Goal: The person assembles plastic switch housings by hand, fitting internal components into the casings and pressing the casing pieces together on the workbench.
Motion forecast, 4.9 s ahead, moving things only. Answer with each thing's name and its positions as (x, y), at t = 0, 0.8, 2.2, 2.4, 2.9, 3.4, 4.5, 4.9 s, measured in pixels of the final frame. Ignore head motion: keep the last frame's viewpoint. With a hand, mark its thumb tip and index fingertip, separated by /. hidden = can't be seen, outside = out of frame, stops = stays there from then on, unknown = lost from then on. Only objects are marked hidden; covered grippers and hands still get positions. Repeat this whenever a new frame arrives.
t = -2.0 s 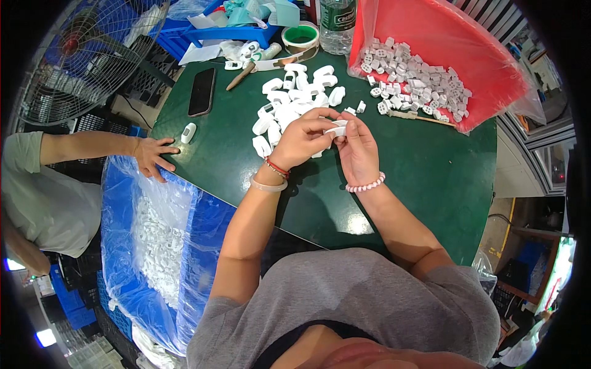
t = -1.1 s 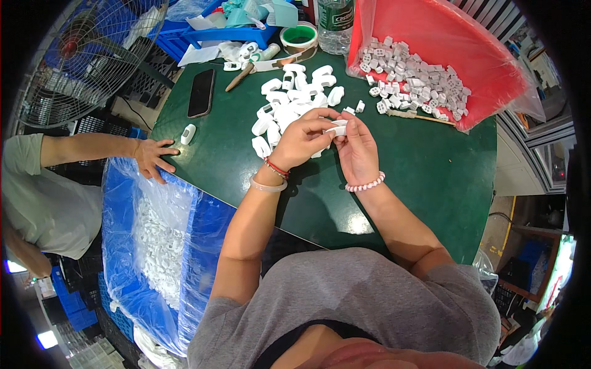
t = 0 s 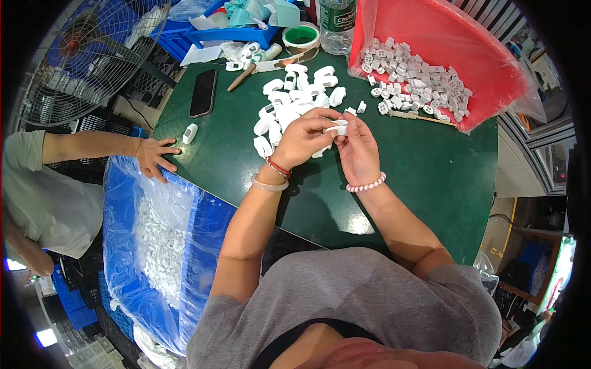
left hand: (333, 135)/(338, 129) (333, 138)/(339, 133) (344, 127)/(344, 127) (342, 127)/(345, 125) (349, 133)/(348, 132) (332, 134)/(337, 127) (317, 116)/(319, 107) (317, 115)/(319, 106)
right hand: (355, 123)/(344, 117) (354, 126)/(344, 120) (359, 116)/(346, 107) (361, 115)/(348, 106) (366, 123)/(351, 113) (355, 120)/(343, 114) (337, 126)/(332, 126) (337, 127)/(332, 128)

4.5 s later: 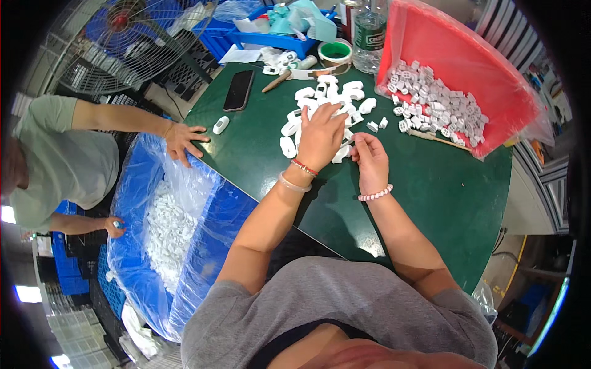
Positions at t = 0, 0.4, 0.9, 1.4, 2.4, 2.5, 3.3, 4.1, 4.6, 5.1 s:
white oval casing with window: (221, 125) (221, 125) (221, 125) (221, 125) (221, 125) (221, 125) (221, 125) (219, 125) (289, 114) (274, 114)
left hand: (342, 125)/(345, 118) (342, 124)/(345, 116) (340, 119)/(341, 117) (337, 121)/(338, 124) (336, 122)/(338, 117) (337, 120)/(339, 115) (275, 117)/(265, 103) (245, 118)/(221, 114) (299, 121)/(284, 109) (358, 127)/(370, 118)
right hand: (359, 137)/(355, 136) (359, 138)/(355, 138) (361, 137)/(355, 136) (359, 141)/(353, 141) (356, 154)/(350, 142) (356, 155)/(350, 144) (354, 161)/(351, 158) (349, 163)/(345, 161) (348, 163)/(346, 161) (356, 161)/(354, 157)

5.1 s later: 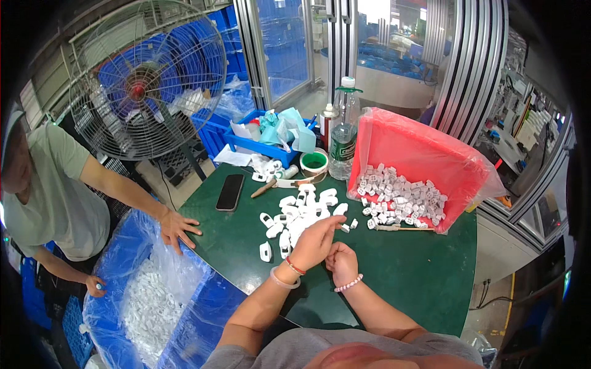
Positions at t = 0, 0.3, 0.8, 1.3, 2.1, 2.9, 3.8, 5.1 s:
left hand: (332, 228)/(341, 220) (328, 237)/(338, 232) (324, 235)/(333, 234) (324, 314)/(353, 275) outside (219, 368)/outside (234, 331)/(276, 274) (310, 237)/(313, 212)

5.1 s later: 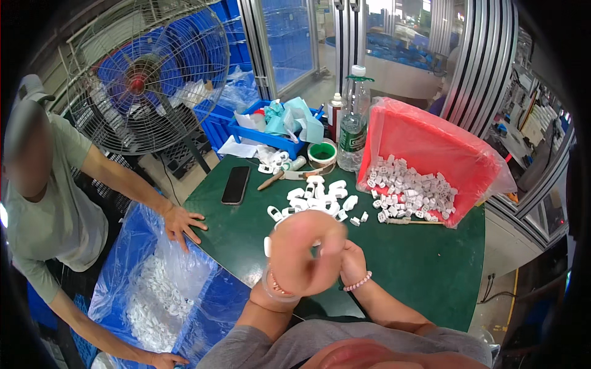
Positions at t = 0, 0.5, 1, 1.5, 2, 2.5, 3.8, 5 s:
left hand: (328, 237)/(333, 211) (385, 256)/(412, 234) (382, 247)/(398, 234) (382, 251)/(398, 233) (378, 258)/(392, 244) (382, 251)/(376, 242) (383, 248)/(376, 243) (376, 252)/(374, 246)
right hand: (337, 255)/(335, 252) (354, 251)/(351, 248) (354, 248)/(350, 243) (349, 245)/(344, 238) (344, 245)/(338, 234) (340, 276)/(332, 268) (341, 266)/(333, 260) (337, 252)/(332, 247)

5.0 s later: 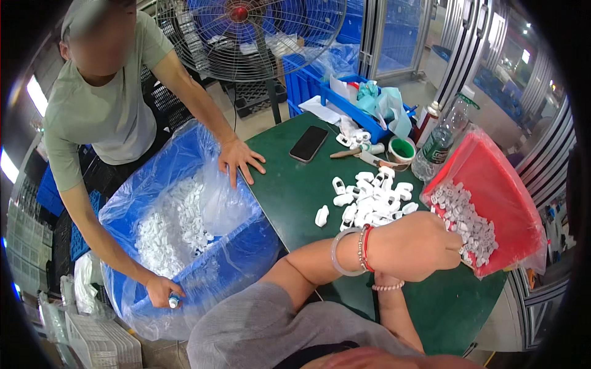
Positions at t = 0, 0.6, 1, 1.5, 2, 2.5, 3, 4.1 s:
right hand: (381, 249)/(379, 242) (382, 247)/(380, 240) (380, 244)/(379, 237) (381, 241)/(379, 235) (385, 242)/(384, 235) (387, 240)/(388, 234) (376, 235)/(376, 229) (379, 235)/(382, 228)

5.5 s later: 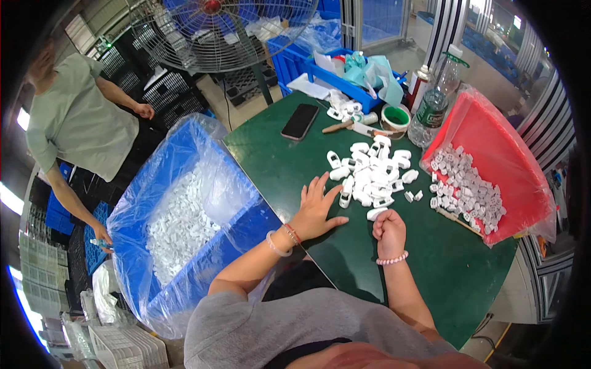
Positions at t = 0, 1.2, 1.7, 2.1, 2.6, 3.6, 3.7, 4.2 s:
handful of white plastic casings: hidden hidden hidden hidden (237, 245) (232, 172) (259, 172) (377, 169)
left hand: (343, 218)/(340, 186) (213, 221)/(212, 218) (226, 244)/(219, 228) (231, 255)/(227, 240) (243, 258)/(240, 246) (245, 178)/(230, 155) (267, 179)/(255, 155) (374, 175)/(380, 154)
right hand: (380, 223)/(380, 218) (391, 227)/(386, 226) (405, 222)/(402, 226) (407, 220)/(403, 224) (403, 228)/(397, 226) (384, 217)/(377, 216) (383, 217)/(376, 216) (379, 218)/(372, 216)

